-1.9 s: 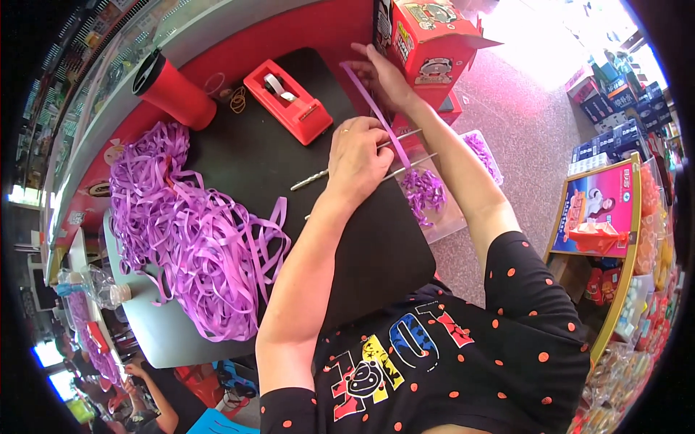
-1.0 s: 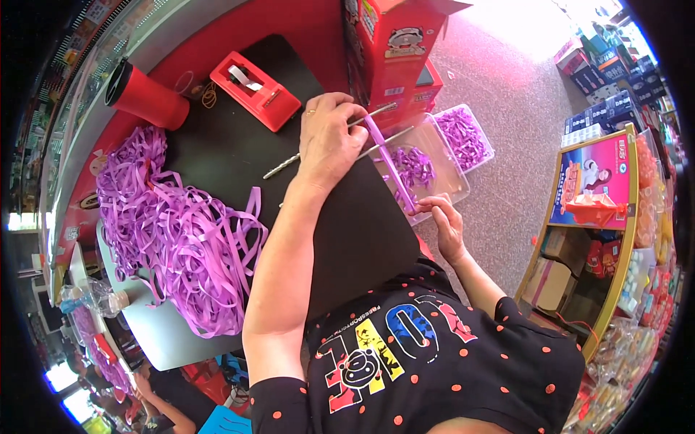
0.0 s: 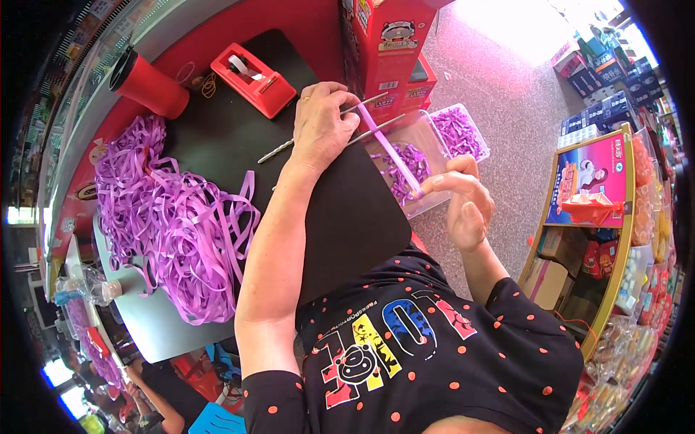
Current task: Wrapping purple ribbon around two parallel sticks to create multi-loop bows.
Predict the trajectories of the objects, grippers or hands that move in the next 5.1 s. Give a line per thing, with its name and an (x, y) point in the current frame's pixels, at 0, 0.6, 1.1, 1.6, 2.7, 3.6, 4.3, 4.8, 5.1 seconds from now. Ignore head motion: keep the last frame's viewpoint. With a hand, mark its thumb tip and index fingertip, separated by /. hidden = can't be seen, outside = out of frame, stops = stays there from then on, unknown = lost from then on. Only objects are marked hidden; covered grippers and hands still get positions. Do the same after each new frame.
purple ribbon strip: (389, 149) (389, 149) (368, 98) (363, 108) (368, 121) (369, 119) (372, 116) stops
left hand: (350, 115)/(353, 103) (350, 114)/(355, 102) (352, 117)/(355, 104) (352, 117)/(352, 107) (391, 148)/(405, 149) (367, 129)/(402, 123) unknown
right hand: (464, 205)/(433, 183) (460, 215)/(434, 189) (422, 29)/(371, 25) (376, 51)/(352, 56) (402, 133)/(395, 132) (408, 124)/(398, 126) (297, 54)/(296, 56) (262, 66)/(272, 70) (264, 58)/(275, 60)

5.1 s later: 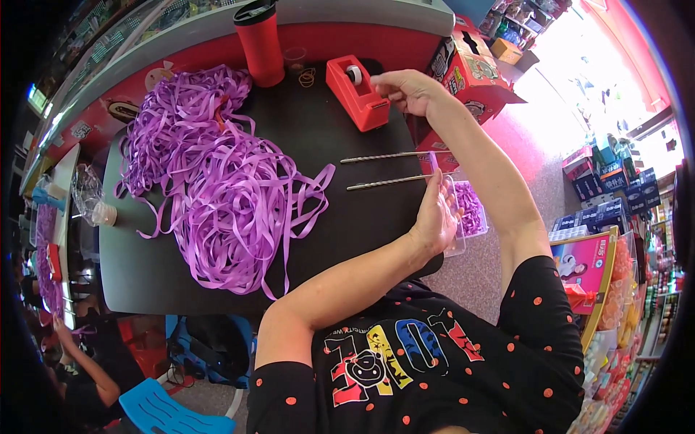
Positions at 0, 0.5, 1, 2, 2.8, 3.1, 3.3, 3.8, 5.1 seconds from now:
small piece of clear tape: (369, 87) (380, 103) (388, 109) (454, 193) (462, 175) (433, 164) (430, 163) (430, 164) hidden
left hand: (434, 168)/(436, 175) (434, 168)/(439, 172) (435, 166)/(448, 165) (455, 191)/(433, 173) (455, 195)/(438, 174) (461, 197)/(440, 171) (461, 196)/(440, 172) (459, 196)/(444, 174) (454, 196)/(439, 179)
right hand: (371, 81)/(378, 87) (389, 105)/(390, 112) (391, 110)/(395, 109) (461, 198)/(458, 196) (468, 177)/(466, 178) (435, 163)/(436, 165) (432, 162)/(434, 165) (436, 162)/(435, 161) (431, 166)/(417, 161)

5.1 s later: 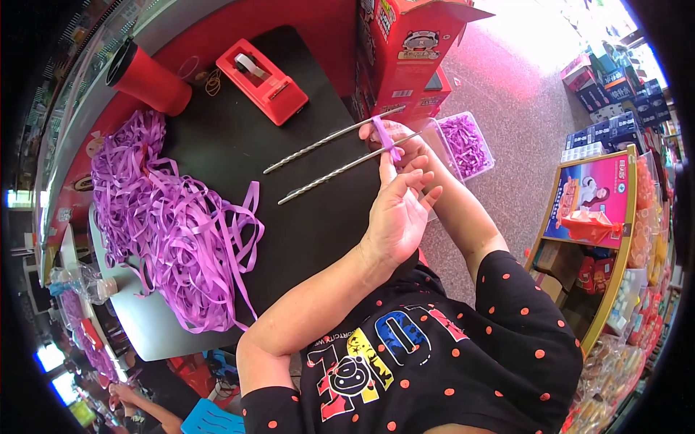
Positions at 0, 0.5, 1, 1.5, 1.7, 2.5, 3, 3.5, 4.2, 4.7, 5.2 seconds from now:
left hand: (418, 171)/(400, 145) (420, 173)/(397, 144) (421, 174)/(403, 140) (420, 174)/(399, 141) (420, 175)/(396, 143) (423, 172)/(398, 142) (426, 169)/(403, 135) (462, 205)/(470, 191) (462, 253)/(473, 238) (461, 247)/(470, 229) (466, 248)/(467, 236)
right hand: (391, 127)/(372, 126) (389, 124)/(379, 127) (407, 117)/(404, 127) (386, 133)/(378, 138) (377, 137)/(368, 142) (395, 129)/(384, 120) (419, 120)/(400, 112) (383, 118)/(380, 115) (435, 198)/(435, 191) (422, 296)/(417, 289) (434, 287)/(429, 282)

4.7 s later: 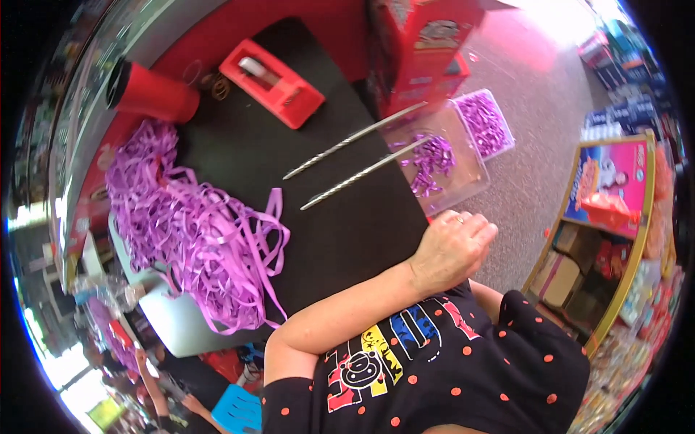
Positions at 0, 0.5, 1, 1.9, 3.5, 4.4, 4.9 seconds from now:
purple ribbon strip: hidden hidden hidden hidden (296, 267) (500, 95) (447, 90)
left hand: (482, 246)/(492, 229) (486, 246)/(488, 236) (489, 239)/(490, 230) (220, 233)/(216, 230) (282, 282)/(278, 275) (162, 263)/(146, 254) (434, 57)/(441, 61)
right hand: (443, 282)/(438, 274) (455, 271)/(450, 266) (458, 258)/(453, 254) (481, 239)/(479, 235) (314, 270)/(307, 260) (525, 99)/(512, 95) (458, 84)/(450, 81)

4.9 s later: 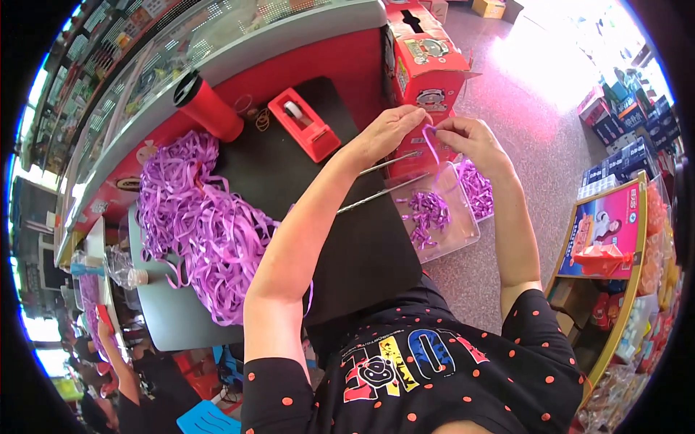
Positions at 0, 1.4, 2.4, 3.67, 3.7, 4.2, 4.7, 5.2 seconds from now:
purple ribbon strip: (430, 139) (406, 165) (399, 180) (414, 224) (415, 226) (429, 231) (418, 247) (423, 242)
left hand: (419, 112)/(426, 116) (386, 161)/(385, 159) (388, 160)/(388, 157) (386, 156)/(385, 152) (386, 156)/(385, 152) (388, 154)/(387, 152) (395, 160)/(390, 157) (396, 160)/(390, 156)
right hand: (439, 134)/(435, 133) (399, 175)/(391, 173) (405, 194)/(404, 189) (437, 296)/(439, 288) (437, 299)/(439, 292) (462, 310)/(463, 303) (437, 334)/(423, 328) (449, 316)/(443, 300)

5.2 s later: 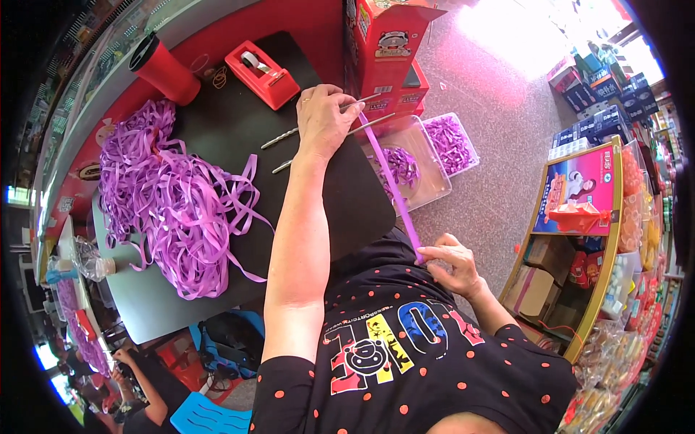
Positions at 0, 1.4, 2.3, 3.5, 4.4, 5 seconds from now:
purple ribbon strip: (394, 188) (376, 121) (371, 108) (361, 117) stops
left hand: (361, 106)/(353, 104) (357, 110)/(362, 101) (346, 111)/(347, 104) (385, 140)/(405, 145) (367, 130)/(380, 116) (353, 123)/(364, 109)
right hand: (429, 268)/(422, 250) (361, 97)/(352, 90) (437, 75)/(402, 51) (396, 109)/(382, 114) (404, 114)/(389, 119) (402, 107)/(391, 100)

